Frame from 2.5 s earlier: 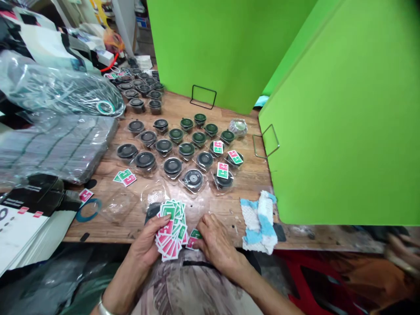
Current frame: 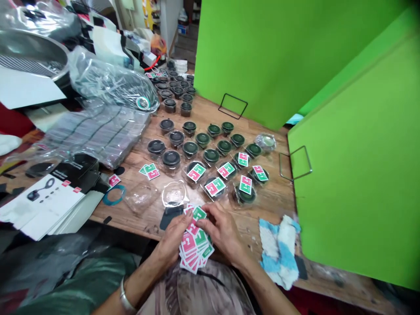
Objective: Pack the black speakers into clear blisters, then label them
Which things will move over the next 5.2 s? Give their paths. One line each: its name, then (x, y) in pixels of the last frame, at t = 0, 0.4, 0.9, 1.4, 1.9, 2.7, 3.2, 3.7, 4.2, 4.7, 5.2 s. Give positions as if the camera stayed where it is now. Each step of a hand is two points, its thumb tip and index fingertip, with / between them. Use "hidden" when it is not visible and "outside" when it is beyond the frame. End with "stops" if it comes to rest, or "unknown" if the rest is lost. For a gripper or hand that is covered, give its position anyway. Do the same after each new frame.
stack of pink and green labels: (195, 245) (194, 238) (192, 245) (195, 237) (195, 237) (203, 249) (200, 246) (200, 238) (199, 253) (198, 257) (194, 242)
pink and green label: (196, 215) (213, 162) (211, 156) stops
pink and green label: hidden hidden (198, 215) (224, 170) (232, 147) stops
pink and green label: hidden hidden hidden (198, 210) (199, 210) (206, 217) (203, 211) (254, 149) stops
pink and green label: hidden hidden hidden hidden hidden hidden hidden (205, 212) (209, 218) (209, 222) (241, 163)
left hand: (196, 213)/(200, 217) (196, 212)/(197, 216) (196, 212)/(197, 220) (202, 218)/(201, 216) (202, 217)/(203, 218) (213, 221)/(212, 222) (209, 216)/(205, 224) (208, 212)/(206, 221) (208, 221)/(209, 228) (209, 223)/(208, 230) (203, 215)/(196, 226)
right hand: (198, 220)/(200, 214) (216, 164)/(218, 172) (202, 216)/(205, 214) (235, 165)/(233, 166) (229, 162)/(229, 157) (219, 205)/(216, 214) (210, 203)/(213, 214) (264, 143)/(263, 145) (211, 210)/(207, 211) (212, 213)/(208, 212) (247, 160)/(243, 159)

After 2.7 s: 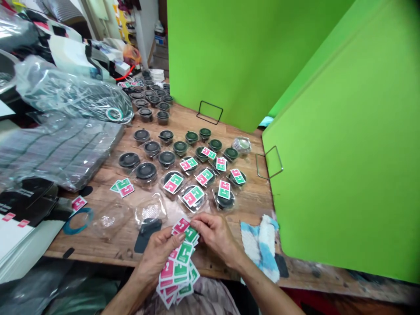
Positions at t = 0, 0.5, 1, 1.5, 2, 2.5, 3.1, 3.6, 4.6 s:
stack of pink and green labels: (177, 270) (174, 268) (174, 258) (172, 276) (171, 282) (168, 263) (168, 266) (167, 273) (174, 267)
pink and green label: (185, 230) (181, 224) (230, 153) stops
pink and green label: hidden hidden (183, 226) (188, 232) (187, 236) (217, 170) (215, 143) stops
pink and green label: hidden hidden hidden hidden hidden (180, 228) (182, 226) (181, 148) (178, 145)
left hand: (187, 236)/(188, 237) (183, 232)/(181, 239) (182, 226)/(183, 236) (181, 238)/(184, 245) (181, 240)/(183, 246) (177, 231)/(171, 243) (175, 230)/(177, 238) (175, 231)/(177, 237) (179, 257)/(181, 243)
right hand: (194, 217)/(192, 227) (184, 217)/(189, 227) (236, 148)/(236, 150) (187, 223)/(183, 224) (186, 227)/(184, 226) (219, 167)/(216, 166) (191, 209)/(189, 201) (182, 147)/(184, 155) (190, 237)/(188, 242)

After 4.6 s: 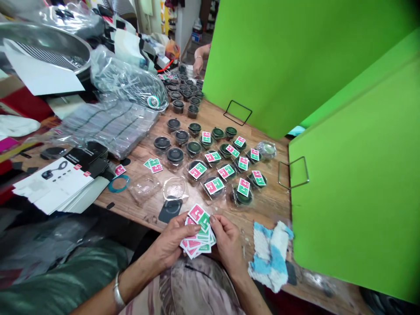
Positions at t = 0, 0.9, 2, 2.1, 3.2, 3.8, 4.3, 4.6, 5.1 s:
stack of pink and green labels: (197, 236) (168, 220) (158, 214) (158, 217) (129, 204) (125, 212) (142, 197) (156, 202) (154, 192)
pink and green label: (199, 217) (183, 173) (182, 156) stops
pink and green label: hidden hidden (173, 204) (176, 203) (163, 144) stops
pink and green label: hidden hidden hidden hidden (146, 186) (152, 164) (171, 123) stops
pink and green label: hidden hidden hidden hidden hidden (139, 194) (148, 182) (164, 182) (180, 138)
left hand: (203, 228)/(203, 220) (173, 204)/(175, 209) (159, 206)/(163, 204) (162, 207)/(166, 205) (131, 190)/(141, 192) (131, 194)/(136, 200) (145, 181)/(150, 185) (158, 183)/(160, 191) (154, 185)/(152, 179)
right hand: (211, 217)/(207, 222) (178, 163)/(179, 169) (183, 149)/(183, 148) (167, 177)/(168, 175) (148, 153)/(151, 152) (146, 150)/(152, 156) unknown

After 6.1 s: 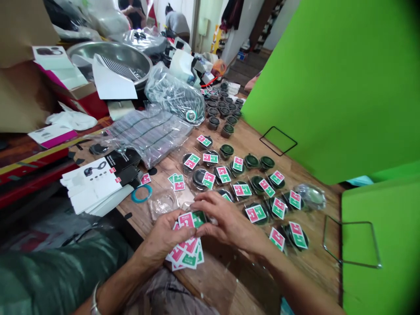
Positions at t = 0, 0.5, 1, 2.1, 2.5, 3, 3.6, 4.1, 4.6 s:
stack of pink and green labels: (186, 245) (189, 234) (182, 247) (187, 239) (185, 234) (179, 229) (176, 232) (186, 251) (191, 230)
pink and green label: (192, 220) (201, 216) (196, 219) (223, 145) (223, 145) (221, 143) (228, 150) stops
pink and green label: hidden hidden hidden (211, 209) (252, 157) stops
pink and green label: hidden hidden hidden hidden (190, 221) (183, 219) (181, 219) (222, 187) (271, 160)
left hand: (200, 229)/(192, 226) (199, 223)/(195, 213) (194, 226)/(191, 220) (200, 219)/(193, 218) (196, 214)/(189, 215) (187, 210)/(181, 213) (186, 210)/(180, 212) (197, 225)/(190, 221) (200, 222)/(191, 211)
right hand: (195, 228)/(192, 212) (205, 202)/(207, 208) (195, 230)/(189, 216) (214, 201)/(215, 207) (260, 156)/(256, 158) (215, 143)/(220, 141) (228, 147)/(231, 146) (234, 178)/(234, 181) (283, 160)/(283, 159)

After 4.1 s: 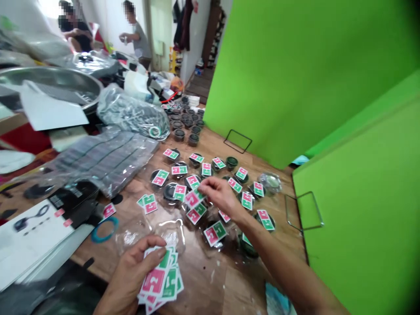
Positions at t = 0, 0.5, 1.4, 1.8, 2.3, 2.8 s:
stack of pink and green labels: (160, 280) (164, 254) outside outside (254, 304) (230, 301)
pink and green label: (194, 198) (235, 160) stops
left hand: (168, 246)/(163, 243) (171, 242)/(164, 232) (184, 302)/(174, 277) (225, 307)/(213, 280) outside (174, 257)/(174, 241)
right hand: (201, 186)/(201, 190) (242, 159)/(243, 158) (173, 296)/(177, 293) outside/(204, 309) (261, 309)/(252, 293) (234, 300)/(228, 281)

